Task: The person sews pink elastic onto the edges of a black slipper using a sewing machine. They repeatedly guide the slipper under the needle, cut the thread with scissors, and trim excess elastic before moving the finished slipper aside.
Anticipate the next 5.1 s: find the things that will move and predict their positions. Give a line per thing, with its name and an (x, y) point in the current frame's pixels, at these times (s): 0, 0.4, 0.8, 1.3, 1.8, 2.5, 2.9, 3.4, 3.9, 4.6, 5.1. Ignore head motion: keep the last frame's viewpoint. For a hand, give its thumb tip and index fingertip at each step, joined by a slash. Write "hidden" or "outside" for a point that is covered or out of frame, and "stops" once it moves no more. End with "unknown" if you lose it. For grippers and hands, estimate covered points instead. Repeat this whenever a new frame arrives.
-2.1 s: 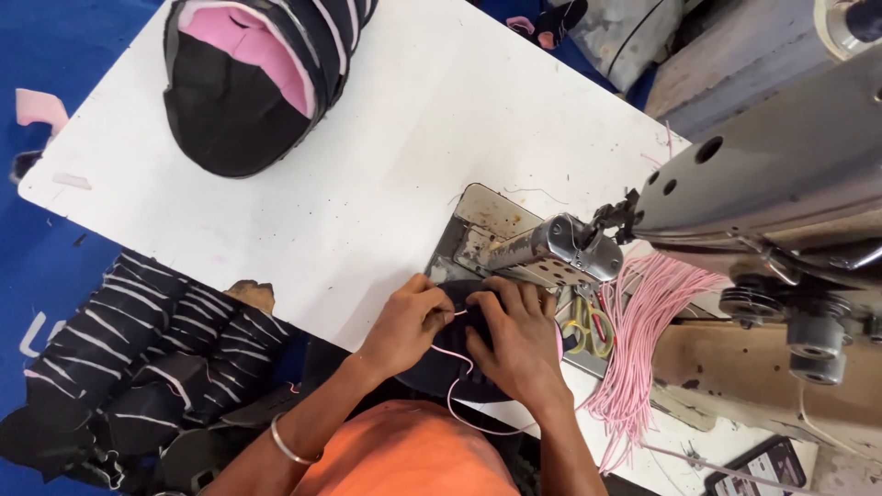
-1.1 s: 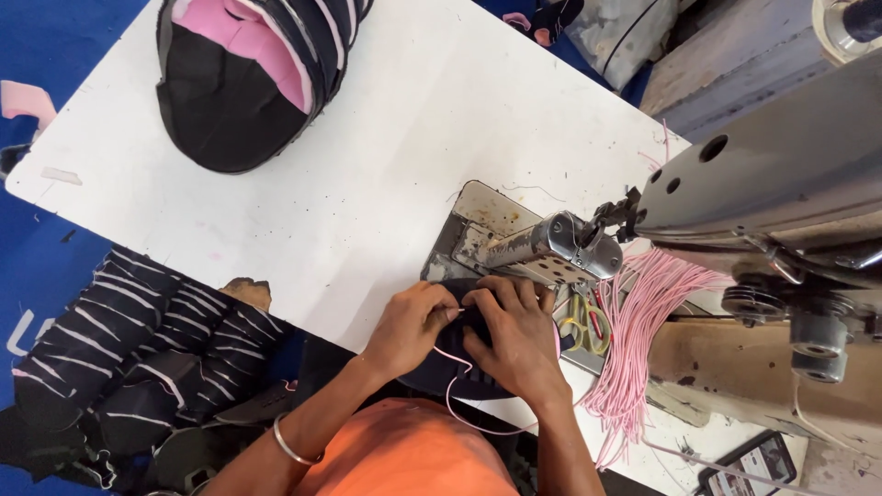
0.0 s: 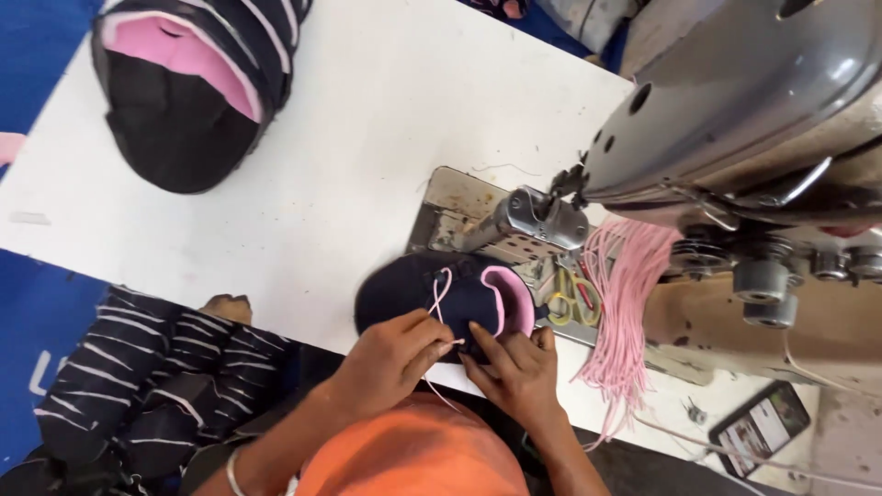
black slipper upper with pink lining: (444, 300) (444, 302) (435, 305) (435, 317) (425, 323) (427, 327) (428, 329) (429, 335) (429, 349) (497, 411) (491, 402)
pink elastic cord: (440, 303) (443, 305) (440, 306) (432, 322) (432, 329) (433, 331) (432, 330) (434, 337) (423, 343) (507, 406) (500, 391)
left hand: (447, 353)/(447, 349) (451, 358)/(452, 351) (458, 374)/(465, 357) (408, 243)/(413, 245) (426, 283)/(426, 279) (429, 280)/(429, 277) (434, 282)/(435, 277) (450, 280)/(445, 272) (402, 223)/(407, 227) (481, 371)/(489, 361) (478, 356)/(484, 342)
right hand: (465, 356)/(473, 326) (466, 359)/(478, 322) (477, 361)/(474, 316) (469, 332)/(486, 289) (435, 297)/(452, 261) (435, 298)/(453, 263) (436, 300)/(454, 263) (448, 311)/(465, 251) (467, 344)/(479, 311) (520, 368)/(504, 334) (495, 353)/(496, 333)

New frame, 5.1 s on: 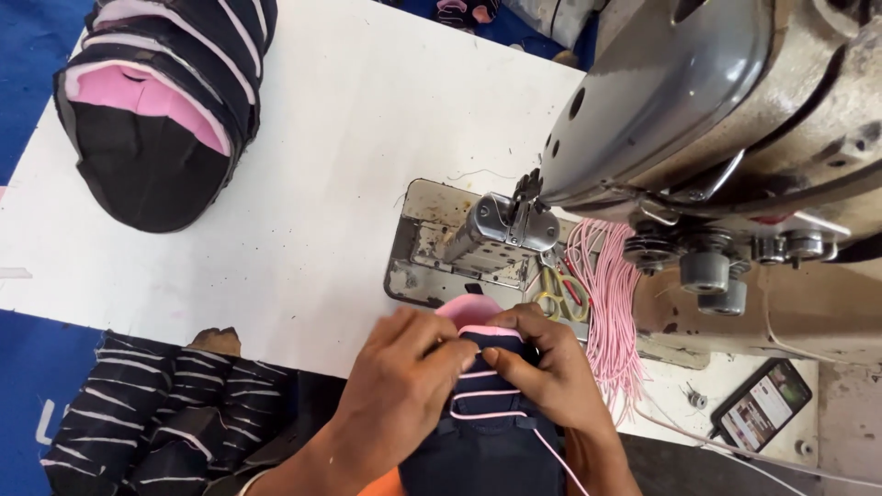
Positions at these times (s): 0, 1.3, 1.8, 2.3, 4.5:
black slipper upper with pink lining: (485, 406) (531, 317) (531, 297) (533, 294) (286, 347)
pink elastic cord: (488, 394) (528, 263) (539, 232) (539, 234) (292, 352)
left hand: (464, 362)/(467, 347) (487, 222)/(487, 206) (500, 194)/(508, 178) (497, 194)/(507, 176) (279, 346)/(288, 292)
right hand: (487, 357)/(487, 336) (531, 231)/(535, 205) (574, 226)/(567, 217) (836, 379)/outside (865, 410)/outside

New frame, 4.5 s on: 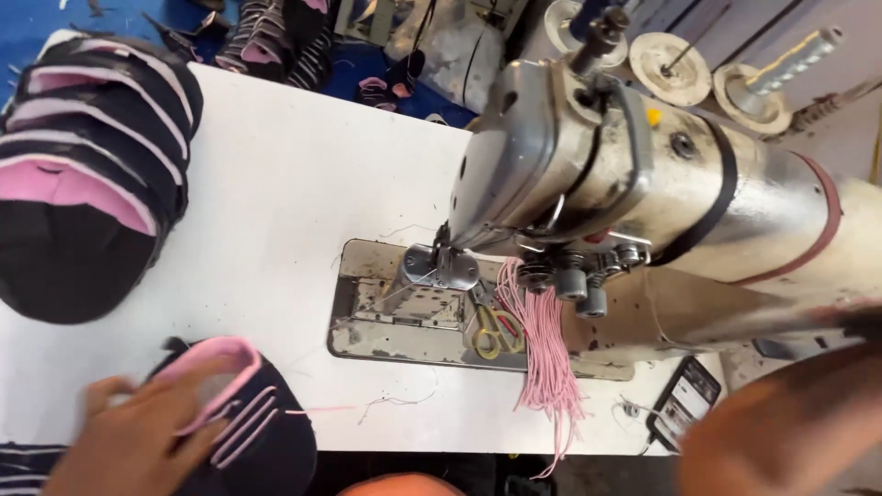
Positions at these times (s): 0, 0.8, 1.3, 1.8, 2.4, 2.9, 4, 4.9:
black slipper upper with pink lining: (241, 420) (277, 388) (235, 402) hidden hidden hidden hidden hidden
black slipper upper with pink lining: (72, 234) (72, 234) (72, 234) (93, 274) (306, 357) (302, 326) (284, 302) (280, 300)
pink elastic cord: (248, 424) (292, 388) (248, 367) hidden hidden hidden hidden hidden
pink elastic cord: hidden hidden hidden hidden hidden hidden (294, 414) (305, 435)
yellow-handled scissors: (489, 325) (453, 365) (425, 397) (485, 382) (458, 388) stops
left hand: (234, 420)/(241, 363) (265, 419)/(252, 399) (228, 355)/(226, 320) (159, 288)/(123, 273) (243, 345)/(238, 354) (345, 375)/(319, 321) (242, 321)/(257, 325) (275, 346)/(277, 350)

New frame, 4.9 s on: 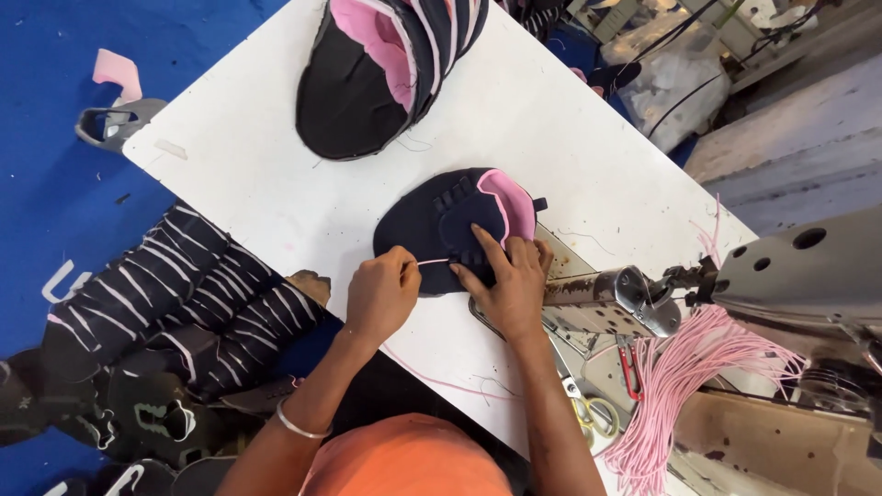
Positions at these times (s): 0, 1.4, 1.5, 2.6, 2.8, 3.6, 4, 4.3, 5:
black slipper upper with pink lining: (455, 230) (461, 321) (462, 322) (469, 341) (465, 341) (482, 341) (468, 325) (474, 328) (468, 322)
pink elastic cord: (400, 355) (455, 341) (459, 341) (468, 363) (469, 366) (482, 364) (479, 320) (470, 325) (471, 320)
left hand: (413, 264)/(409, 269) (430, 271)/(436, 275) (430, 279)/(432, 277) (443, 293)/(441, 292) (447, 314)/(449, 311) (481, 308)/(480, 303) (496, 386)/(499, 376) (466, 382)/(470, 373) (482, 391)/(485, 375)
right hand: (453, 268)/(477, 227) (459, 305)/(470, 272) (461, 305)/(475, 271) (466, 324)/(478, 294) (465, 325)/(476, 297) (507, 379)/(530, 346) (484, 388)/(497, 352) (484, 382)/(504, 348) (499, 385)/(499, 342)

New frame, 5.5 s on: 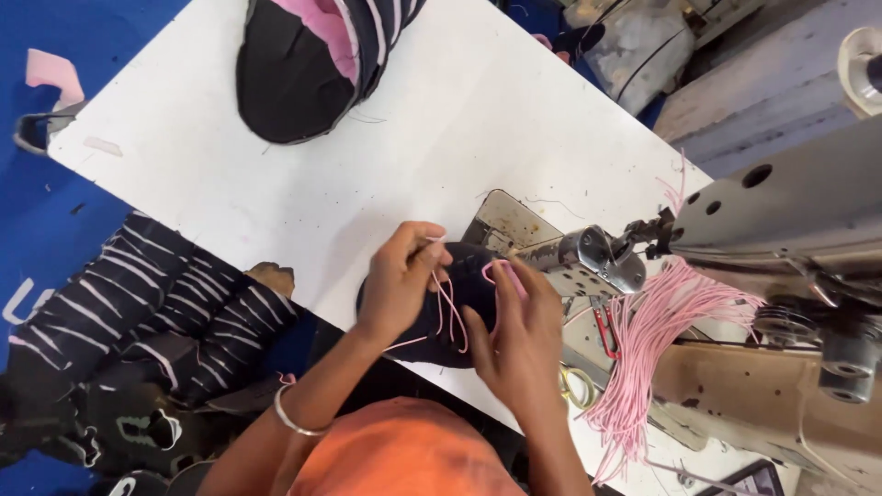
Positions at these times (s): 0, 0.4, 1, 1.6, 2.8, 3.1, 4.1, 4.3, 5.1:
black slipper upper with pink lining: (448, 306) (444, 313) (446, 313) (452, 321) (518, 397) (516, 398) (541, 392) (580, 354) (618, 319)
pink elastic cord: (449, 310) (450, 321) (451, 328) (457, 330) (541, 393) (536, 395) (554, 372) (596, 315) (634, 271)
left hand: (437, 245)/(441, 241) (445, 273)/(448, 272) (457, 274)/(462, 274) (465, 271)/(467, 265) (517, 363)/(534, 351) (511, 368)/(529, 350) (541, 338)/(543, 320) (580, 277)/(582, 258) (602, 234)/(621, 211)
right hand: (468, 312)/(500, 264) (452, 298)/(475, 257) (456, 299)/(473, 258) (498, 299)/(508, 276) (543, 372)/(537, 348) (521, 371)/(526, 351) (549, 346)/(590, 332) (589, 293)/(622, 269) (690, 341)/(706, 334)

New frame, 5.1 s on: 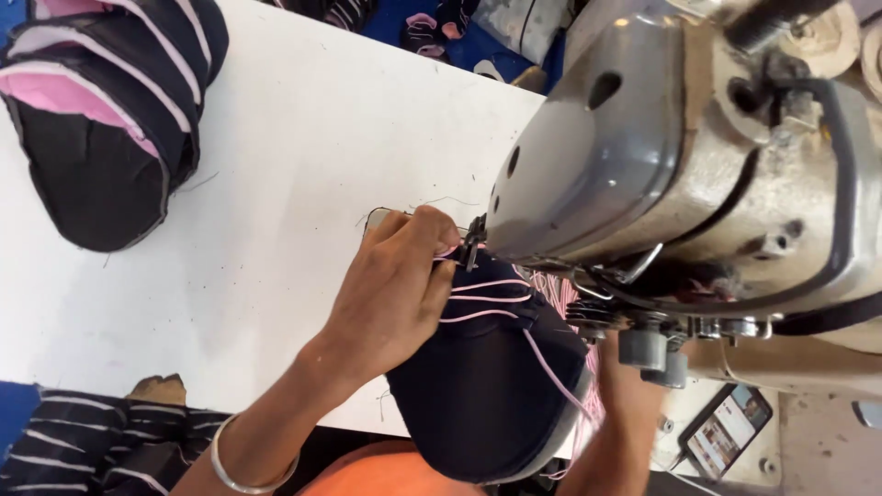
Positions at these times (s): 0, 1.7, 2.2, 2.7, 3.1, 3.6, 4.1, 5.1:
black slipper upper with pink lining: (485, 361) (487, 359) (521, 345) (438, 405) (317, 414) (279, 392) (269, 383) hidden
pink elastic cord: (489, 299) (494, 299) (503, 295) (426, 379) (325, 408) (280, 394) (273, 385) hidden
yellow-handled scissors: (495, 390) (495, 390) (495, 390) (495, 390) (495, 390) (483, 377) (472, 371) (454, 360)
left hand: (448, 267)/(449, 241) (456, 269)/(457, 241) (463, 298)/(455, 282) (393, 391)/(394, 330) (283, 417)/(295, 367) (240, 414)/(227, 389) (237, 404)/(226, 386) (474, 259)/(445, 118)

